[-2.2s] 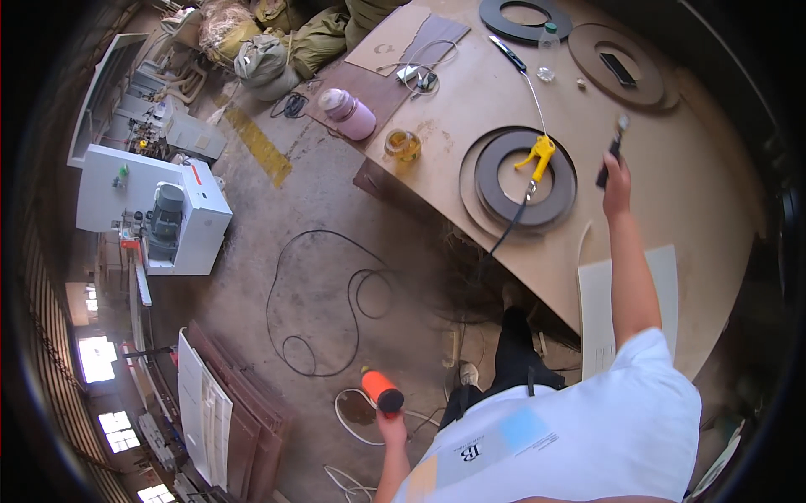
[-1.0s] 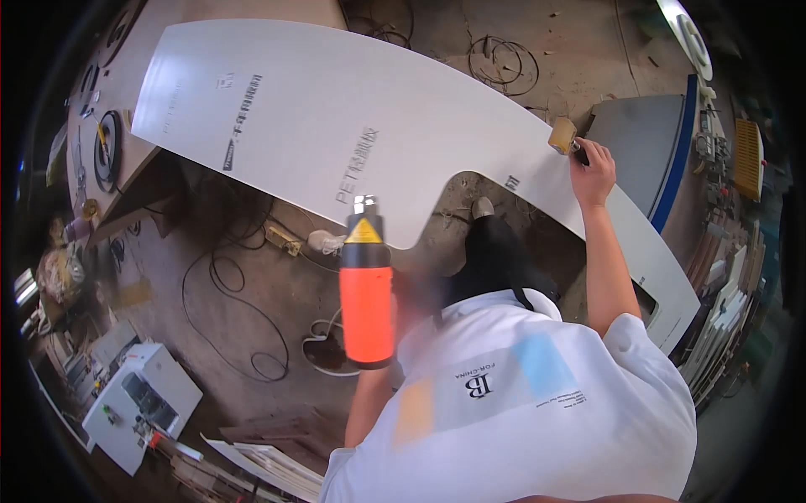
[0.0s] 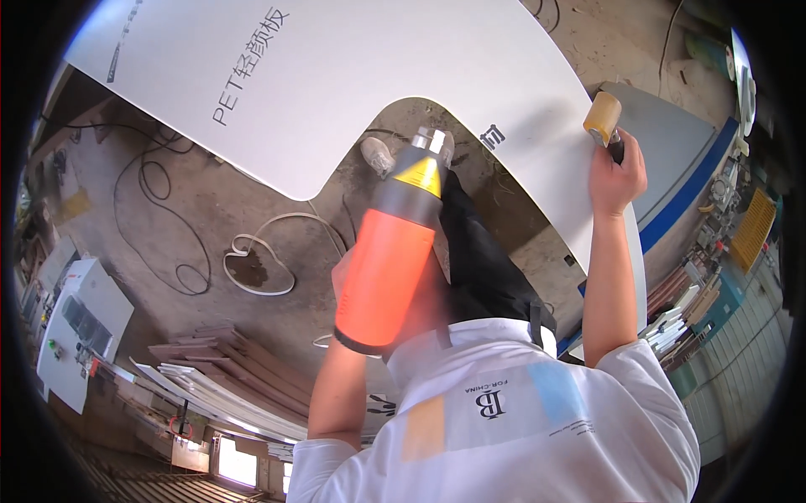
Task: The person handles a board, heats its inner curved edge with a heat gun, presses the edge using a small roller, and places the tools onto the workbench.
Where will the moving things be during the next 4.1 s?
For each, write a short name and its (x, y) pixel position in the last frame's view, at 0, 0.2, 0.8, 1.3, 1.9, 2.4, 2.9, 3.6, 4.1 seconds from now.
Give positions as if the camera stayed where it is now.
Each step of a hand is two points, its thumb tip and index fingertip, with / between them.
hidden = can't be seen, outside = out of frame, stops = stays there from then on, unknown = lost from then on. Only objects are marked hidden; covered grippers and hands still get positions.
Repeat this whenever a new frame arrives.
orange heat gun: (393, 251) (406, 252) (399, 224) (411, 236) (387, 229) (398, 230) (393, 235) (380, 254) (383, 272)
small roller with black handle: (607, 126) (610, 125) (617, 121) (615, 122) (612, 124) (617, 121) (616, 123) (604, 138) (607, 151)
left hand: (391, 258)/(383, 242) (404, 262)/(394, 244) (401, 242)/(399, 224) (389, 245)/(390, 225) (401, 244)/(390, 216) (391, 239)/(395, 226) (399, 251)/(401, 237) (394, 255)/(393, 242) (400, 263)/(394, 252)

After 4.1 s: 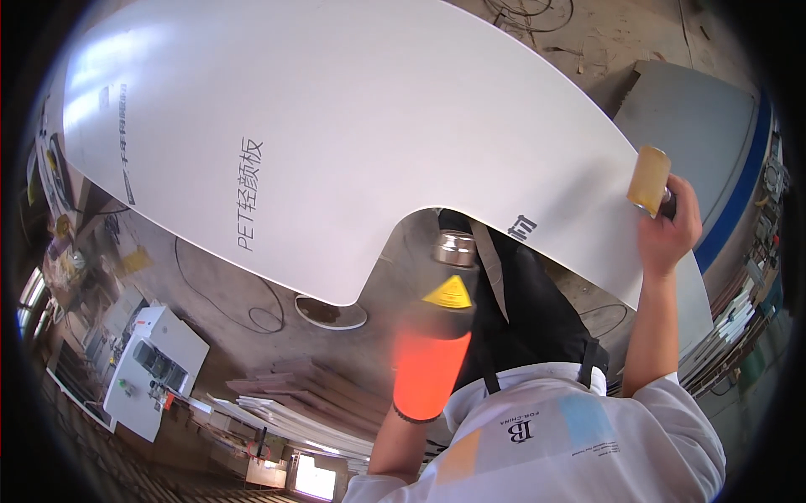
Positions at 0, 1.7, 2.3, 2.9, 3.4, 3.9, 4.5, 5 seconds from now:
orange heat gun: (436, 337) (439, 343) (436, 322) (445, 310) (449, 315) (395, 343) (217, 137) (224, 137)
small roller with black handle: (652, 187) (671, 206) (669, 189) (672, 164) (671, 155) (662, 154) (577, 260) (417, 282)
left hand: (451, 328)/(445, 315) (444, 287)/(460, 268) (448, 317)/(447, 294) (444, 310)/(437, 285) (449, 319)/(438, 292) (420, 355)/(395, 321) (253, 210)/(200, 184) (473, 289)/(471, 272)
right hand: (656, 187)/(663, 178) (661, 189)/(674, 179) (662, 185)/(671, 179) (659, 170)/(671, 166) (655, 163)/(669, 162) (653, 168)/(665, 163) (582, 266)/(586, 250) (533, 303)/(528, 283)

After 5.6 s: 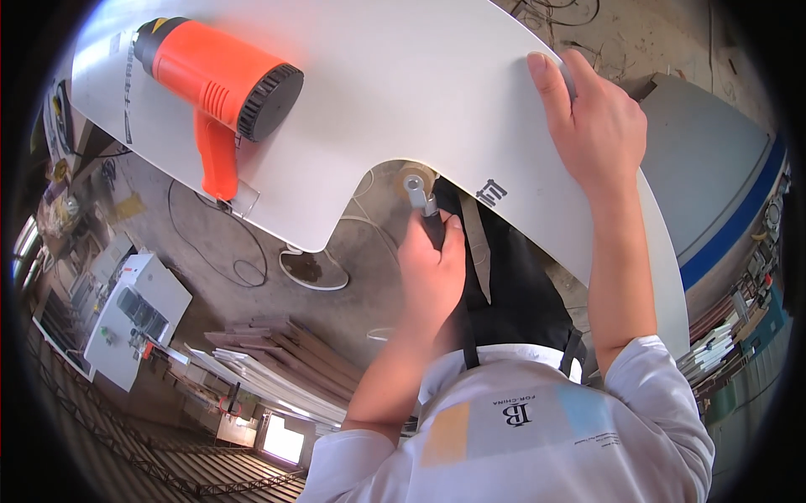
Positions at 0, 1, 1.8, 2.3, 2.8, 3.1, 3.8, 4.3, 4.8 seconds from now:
small roller with black handle: (419, 196) (406, 206) (420, 211) (485, 220) (522, 215) (479, 169) (478, 193) (412, 193) (473, 198)
left hand: (455, 223)/(450, 230) (459, 213)/(453, 212) (463, 222)/(464, 229) (481, 239)/(469, 232) (522, 247)/(514, 230) (489, 211)/(483, 196) (483, 216)/(475, 205) (443, 208)/(441, 211) (474, 215)/(466, 205)
right hand: (532, 64)/(570, 97) (535, 67)/(563, 83) (530, 68)/(563, 81) (540, 55)/(567, 65) (549, 34)/(574, 40) (553, 32)/(577, 37) (547, 42)/(568, 53) (549, 42)/(572, 73) (546, 48)/(571, 64)

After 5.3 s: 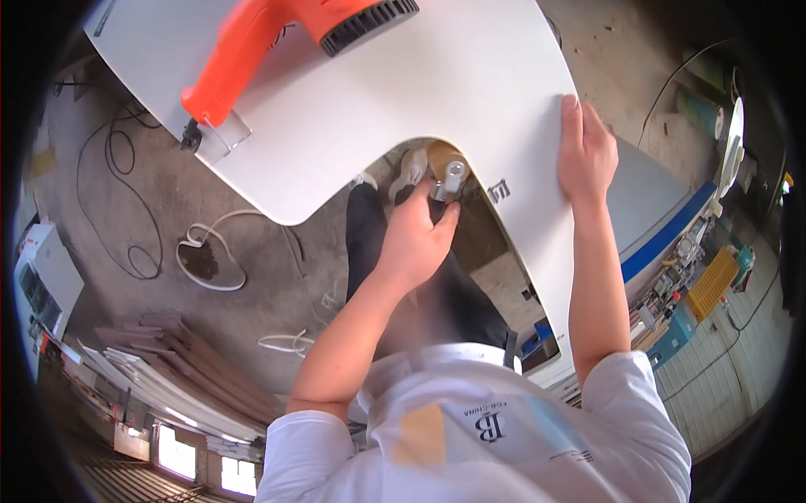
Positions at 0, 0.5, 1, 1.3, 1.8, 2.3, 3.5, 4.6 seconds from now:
orange heat gun: (309, 13) (309, 13) (309, 13) (309, 13) (215, 272) (436, 355) (438, 354) (486, 340)
small roller with black handle: (447, 179) (451, 175) (458, 288) (490, 328) (482, 352) (491, 385) (507, 381) (505, 382)
left hand: (458, 210)/(446, 203) (462, 204)/(453, 203) (435, 329)/(426, 291) (311, 117)/(258, 60) (310, 286)/(292, 268) (444, 360)/(448, 352) (440, 362)/(446, 350) (486, 359)/(485, 345)
right hand: (569, 98)/(568, 111) (571, 97)/(570, 111) (464, 331)/(455, 265) (459, 310)/(441, 299) (472, 348)/(466, 349) (490, 376)/(485, 373) (516, 376)/(512, 365) (512, 378)/(509, 367)

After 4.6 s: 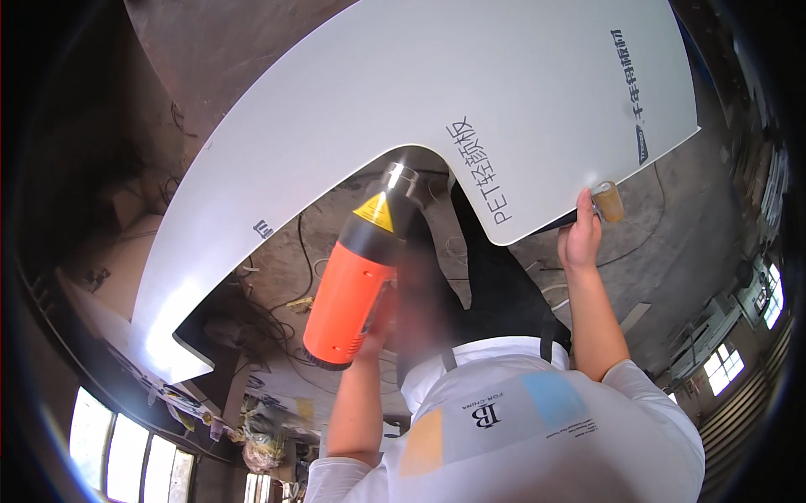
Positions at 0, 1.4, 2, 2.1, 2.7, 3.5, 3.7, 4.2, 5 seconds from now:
orange heat gun: (356, 277) (370, 272) (365, 271) (382, 278) (363, 258) (373, 274) (358, 268) (362, 259) (364, 268)
left hand: (373, 296)/(374, 275) (397, 292)/(385, 272) (395, 297)/(381, 273) (395, 295)/(382, 275) (399, 286)/(387, 264) (391, 297)/(375, 272) (393, 294)/(375, 268) (399, 282)/(387, 260) (398, 289)/(383, 263)

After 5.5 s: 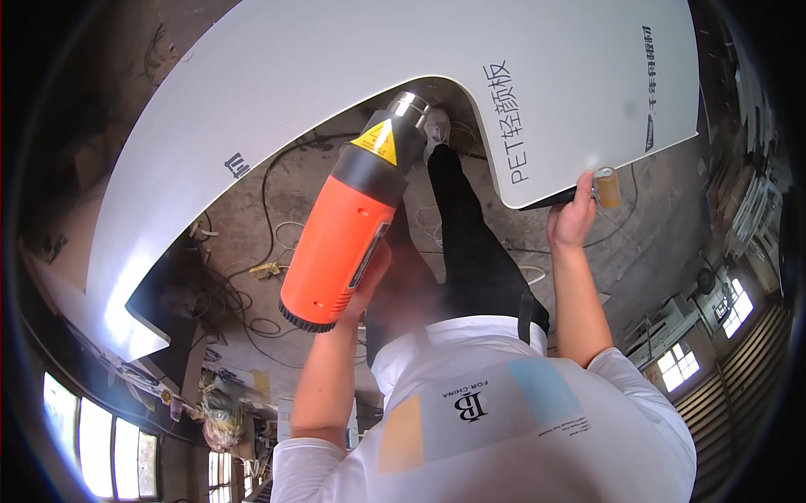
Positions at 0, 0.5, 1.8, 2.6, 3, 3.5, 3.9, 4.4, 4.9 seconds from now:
orange heat gun: (348, 221) (353, 220) (353, 225) (375, 233) (368, 226) (374, 241) (330, 246) outside hidden
small roller with black handle: (592, 191) (592, 192) (583, 191) (587, 190) (589, 190) (590, 188) (584, 187) (575, 188) (588, 211)
left hand: (384, 247)/(374, 223) (394, 251)/(378, 223) (379, 240)/(380, 218) (385, 240)/(370, 214) (386, 245)/(372, 219) (362, 252)/(354, 227) (331, 266)/(321, 237) outside (256, 32)/outside
right hand: (591, 173)/(573, 155) (590, 173)/(573, 156) (577, 172)/(562, 163) (582, 173)/(568, 159) (587, 171)/(570, 157) (587, 170)/(570, 155) (581, 169)/(567, 157) (571, 171)/(560, 157) (574, 195)/(560, 201)

